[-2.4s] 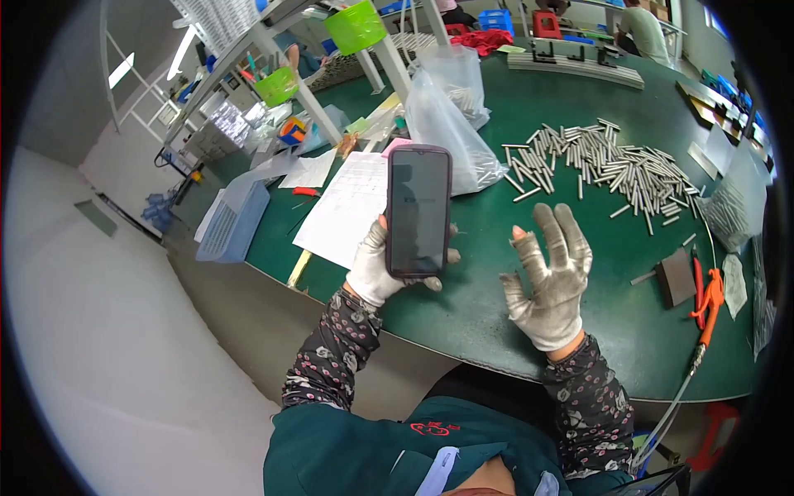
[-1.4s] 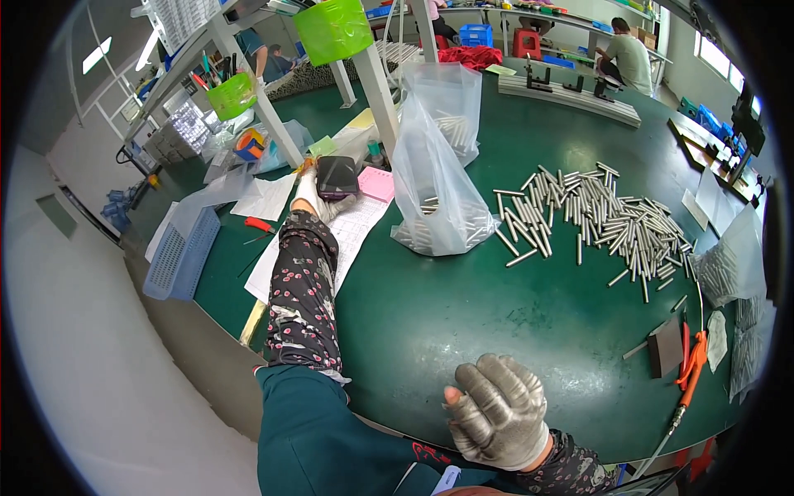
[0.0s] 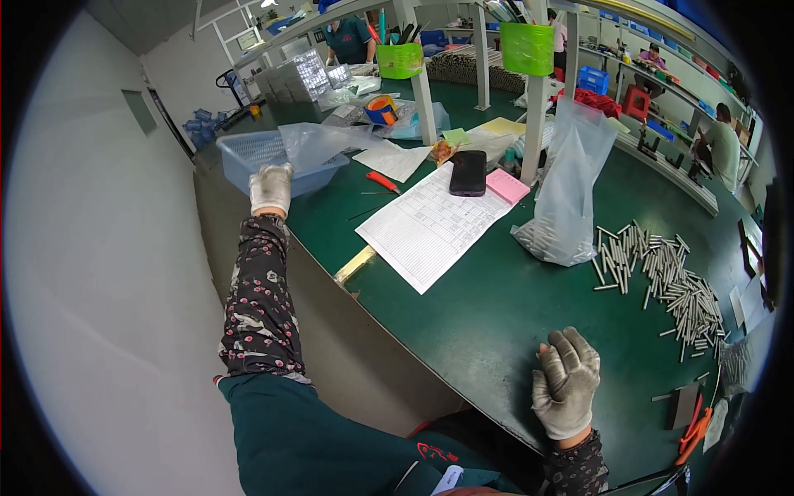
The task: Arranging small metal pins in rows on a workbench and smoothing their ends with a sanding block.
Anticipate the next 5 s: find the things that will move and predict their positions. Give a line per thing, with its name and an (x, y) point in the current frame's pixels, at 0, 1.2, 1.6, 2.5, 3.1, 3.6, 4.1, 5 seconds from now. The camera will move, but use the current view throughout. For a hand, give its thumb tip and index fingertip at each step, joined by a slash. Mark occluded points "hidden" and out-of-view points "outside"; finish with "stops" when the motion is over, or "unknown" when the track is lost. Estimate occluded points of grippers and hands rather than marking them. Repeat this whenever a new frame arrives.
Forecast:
light blue plastic basket: (280, 164) (606, 250) (731, 235) (724, 256) (711, 257) (713, 275) (710, 236) (668, 248)
left hand: (283, 171)/(281, 174) (341, 287)/(350, 298) (588, 337)/(600, 307) (552, 355)/(571, 353) (551, 353)/(566, 351) (556, 353)/(570, 351) (554, 359)/(568, 357) (558, 351)/(569, 348)
right hand: (541, 374)/(545, 352) (595, 389)/(625, 366) (720, 371)/(731, 362) (728, 295)/(731, 280) (716, 304)/(722, 288) (711, 328)/(716, 311) (711, 272)/(711, 262) (694, 308)/(690, 286)

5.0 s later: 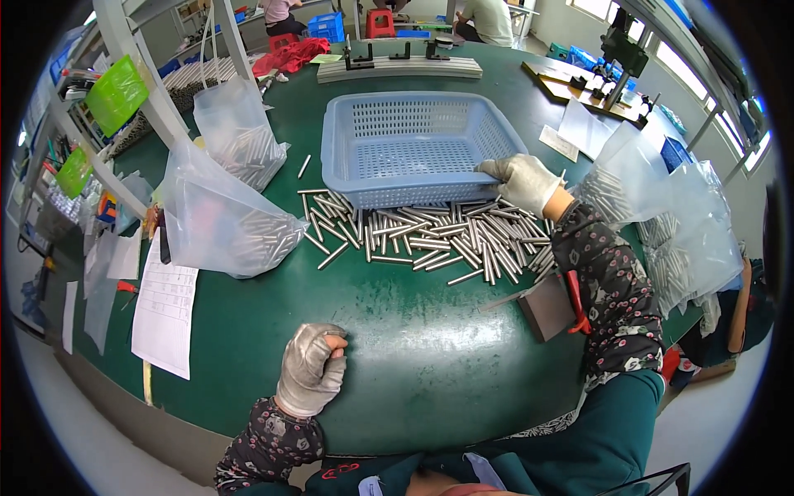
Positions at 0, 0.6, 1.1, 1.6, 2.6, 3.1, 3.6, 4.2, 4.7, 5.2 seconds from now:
light blue plastic basket: (419, 149) (501, 117) (488, 130) stops
brown sanding block: (547, 308) (547, 308) (547, 308) (600, 271) (623, 293) stops
thin metal file with red handle: (502, 300) (502, 300) (502, 300) (502, 300) (554, 345) (560, 297) stops
bunch of small metal pins: hidden hidden hidden hidden hidden (458, 221) (431, 317) (428, 356) (446, 360) (434, 354)
left hand: (337, 351)/(341, 346) (338, 355)/(341, 351) (331, 341)/(335, 333) (327, 315)/(329, 311) (417, 279)/(417, 266) (459, 276)/(456, 221) (415, 365)/(425, 318) (431, 419)/(448, 369) (435, 416)/(452, 362) (461, 411)/(486, 364)
right hand: (498, 185)/(477, 166) (541, 158)/(536, 138) (539, 278)/(556, 232) (580, 290)/(604, 265) (526, 279)/(523, 264) (457, 261)/(469, 221) (434, 350)/(444, 307) (475, 401)/(472, 377) (500, 388)/(503, 358) (511, 369)/(512, 350)

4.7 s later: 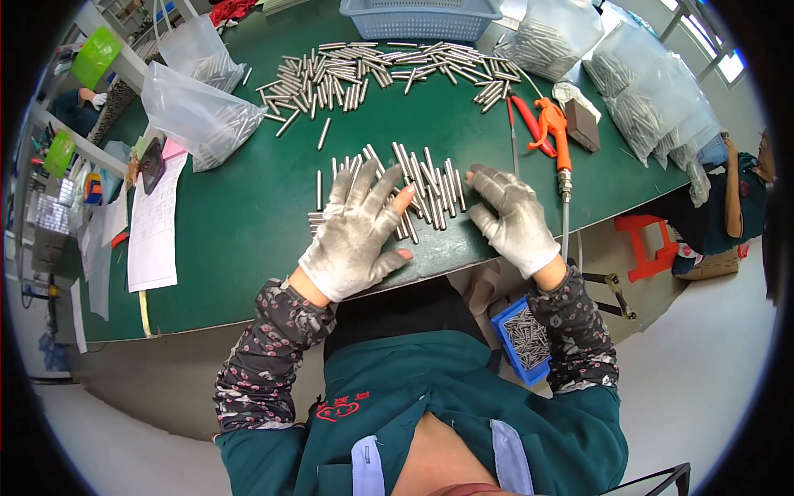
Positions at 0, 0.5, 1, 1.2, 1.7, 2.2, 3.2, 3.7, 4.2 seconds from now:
left hand: (409, 258)/(410, 189) (436, 251)/(448, 194) (449, 243)/(457, 183) (449, 230)/(431, 162) (450, 214)/(431, 161) (456, 210)/(435, 172) (431, 232)/(425, 177) (436, 228)/(434, 163) (438, 226)/(430, 156)
right hand: (470, 217)/(464, 183) (478, 201)/(474, 179) (479, 182)/(467, 173) (484, 177)/(474, 172) (455, 173)/(453, 157) (477, 179)/(474, 164) (484, 204)/(476, 191) (474, 175)/(476, 155) (452, 224)/(448, 176)

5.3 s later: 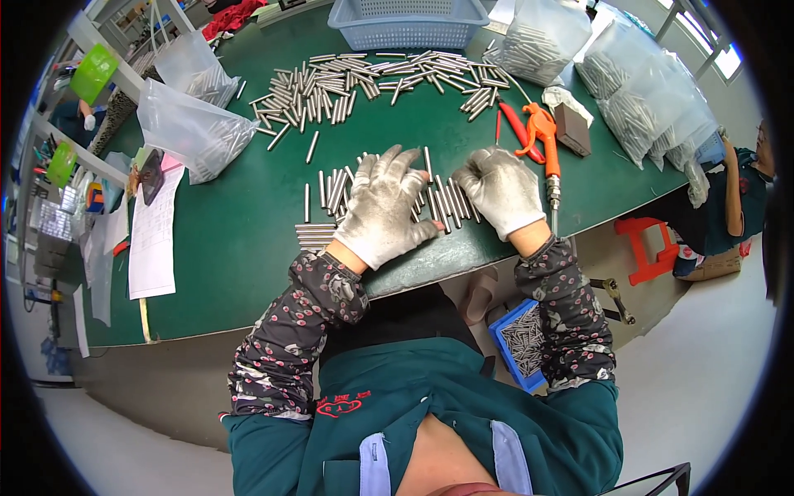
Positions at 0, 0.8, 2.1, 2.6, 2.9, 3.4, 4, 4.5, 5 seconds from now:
bunch of small metal pins: (395, 202) (392, 207) (400, 202) (390, 205) (392, 206) (384, 213) (377, 218) stops
left hand: (432, 232)/(419, 180) (379, 246)/(385, 197) (426, 195)/(415, 189) (389, 238)/(391, 188) (397, 243)/(413, 195) (388, 241)/(392, 179) (385, 235)/(361, 215) (368, 238)/(352, 233) (375, 241)/(354, 228)
right hand: (455, 179)/(469, 172) (441, 243)/(449, 172) (425, 235)/(437, 169) (436, 237)/(426, 196) (424, 243)/(420, 183) (416, 257)/(411, 203) (407, 255)/(404, 221) (401, 241)/(398, 239) (402, 236)/(392, 234)

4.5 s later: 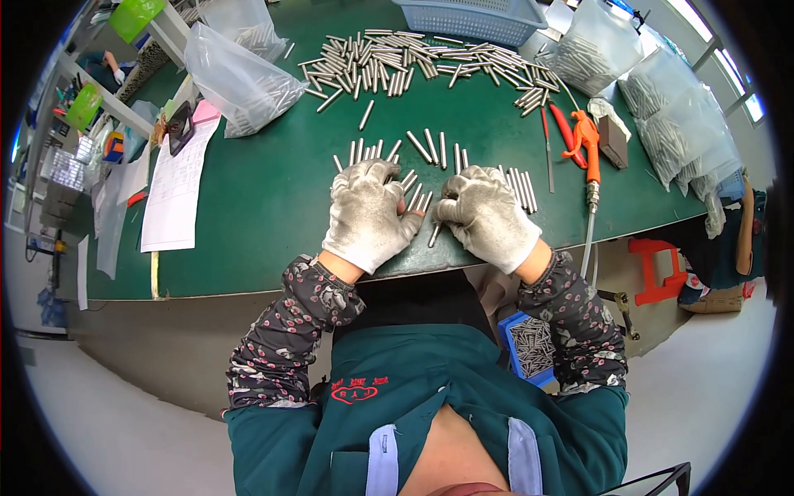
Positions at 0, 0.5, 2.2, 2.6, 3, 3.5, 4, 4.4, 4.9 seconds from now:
bunch of small metal pins: (417, 196) (419, 196) (437, 197) (402, 190) (394, 193) (376, 193) stops
left hand: (410, 214)/(394, 208) (416, 219)/(396, 203) (420, 212)/(437, 198) (362, 223)/(368, 197) (363, 228)/(363, 205) (355, 237)/(360, 216) (365, 245)/(359, 222) (382, 238)/(367, 218) (374, 236)/(365, 221)
right hand: (444, 222)/(441, 219) (445, 217)/(435, 214) (484, 186)/(480, 174) (468, 153)/(471, 153) (462, 169)/(444, 162) (535, 168)/(532, 157) (540, 182)/(544, 177) (495, 203)/(489, 187) (413, 215)/(403, 206)

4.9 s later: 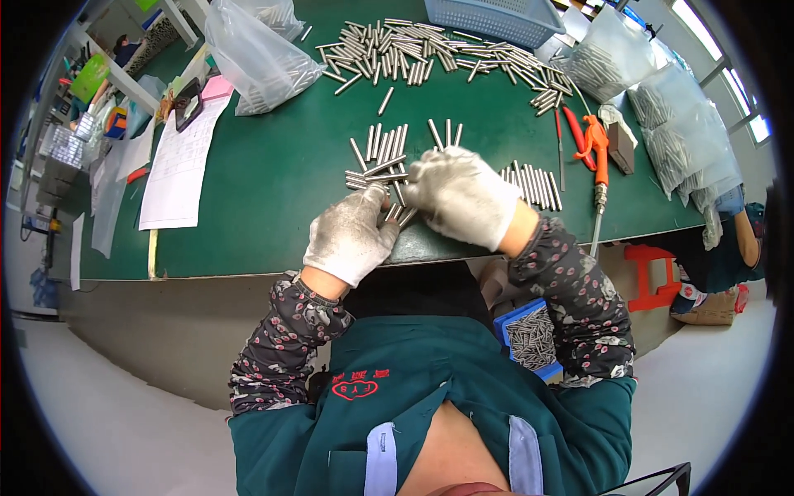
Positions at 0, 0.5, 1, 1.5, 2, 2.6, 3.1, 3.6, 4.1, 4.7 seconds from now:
left hand: (387, 223)/(379, 207) (398, 225)/(387, 206) (407, 225)/(393, 202) (394, 202)/(402, 186) (405, 212)/(402, 190) (384, 222)/(386, 201) (366, 201)/(371, 179) (358, 206)/(355, 185) (384, 217)/(371, 205) (384, 219)/(364, 202)
right hand: (429, 204)/(420, 194) (446, 198)/(440, 184) (445, 166)/(437, 160) (448, 237)/(433, 226) (448, 183)/(443, 180) (437, 223)/(422, 216) (413, 202)/(415, 196) (416, 208)/(408, 189) (424, 218)/(405, 210) (425, 213)/(417, 208)

